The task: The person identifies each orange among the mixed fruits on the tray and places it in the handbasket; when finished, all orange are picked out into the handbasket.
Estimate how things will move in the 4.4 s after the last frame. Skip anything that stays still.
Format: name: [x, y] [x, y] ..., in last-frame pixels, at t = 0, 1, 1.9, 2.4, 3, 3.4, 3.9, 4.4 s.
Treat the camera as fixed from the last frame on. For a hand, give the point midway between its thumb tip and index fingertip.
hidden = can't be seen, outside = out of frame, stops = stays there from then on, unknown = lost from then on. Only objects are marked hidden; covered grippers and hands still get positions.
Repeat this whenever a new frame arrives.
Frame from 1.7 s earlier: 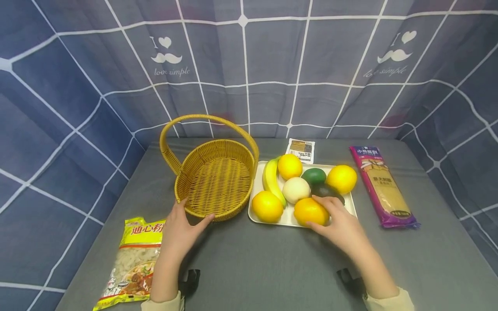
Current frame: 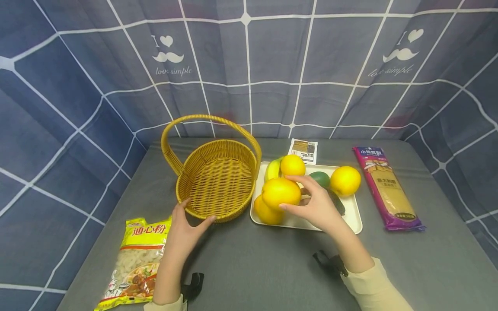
oval orange: [281, 194] [211, 192] [207, 199] stops
right hand: [282, 192] [207, 189] [201, 197] [203, 192] [232, 173] [291, 152] [358, 150] [360, 168]

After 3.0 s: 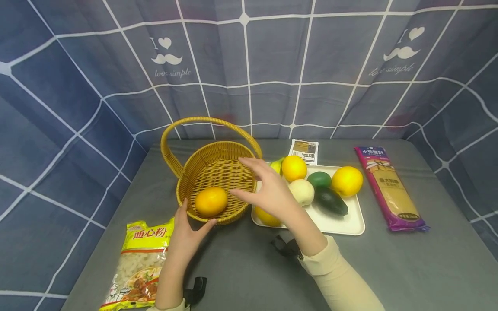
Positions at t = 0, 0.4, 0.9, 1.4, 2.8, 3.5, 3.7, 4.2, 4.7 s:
round orange: [347, 181] [347, 181] [347, 181] [347, 181] [352, 181] [352, 167] [342, 165] [291, 174] [249, 180]
right hand: [233, 175] [292, 153] [359, 150] [362, 168] [358, 173] [359, 160] [348, 158] [293, 169] [250, 175]

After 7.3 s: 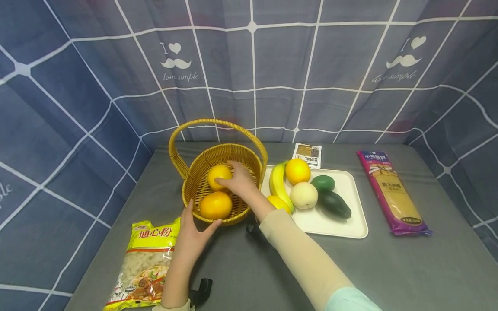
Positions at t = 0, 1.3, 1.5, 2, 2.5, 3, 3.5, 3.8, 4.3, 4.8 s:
right hand: [219, 170] [241, 158] [262, 149] [303, 144] [309, 152] [308, 157] [302, 159] [295, 160] [292, 166] [294, 166]

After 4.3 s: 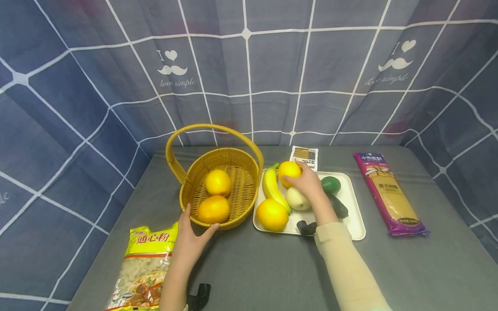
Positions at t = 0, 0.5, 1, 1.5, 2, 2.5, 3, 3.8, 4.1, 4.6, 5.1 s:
round orange: [290, 174] [291, 173] [294, 164] [294, 158] [285, 162] [253, 179] [238, 188] [232, 190] [232, 189] [234, 189] [240, 194]
right hand: [289, 168] [291, 168] [296, 160] [296, 153] [286, 157] [253, 177] [235, 186] stops

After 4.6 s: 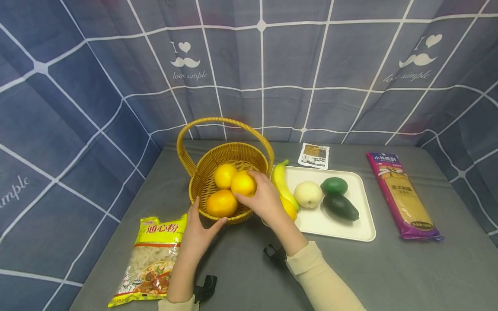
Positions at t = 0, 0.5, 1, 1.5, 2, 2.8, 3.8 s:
round orange: [288, 210] [288, 210] [288, 210] [288, 210] [275, 219] [276, 214] [267, 198]
right hand: [240, 184] [243, 183] [263, 184] [273, 198] [274, 203] [273, 207] [267, 188]

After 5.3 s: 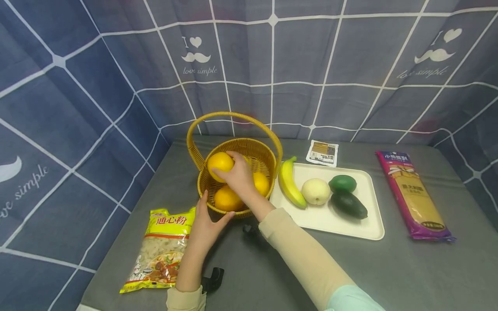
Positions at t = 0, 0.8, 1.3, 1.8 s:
round orange: [220, 167] [225, 172] [230, 172] [230, 172]
right hand: [216, 160] [216, 163] [223, 160] [245, 162]

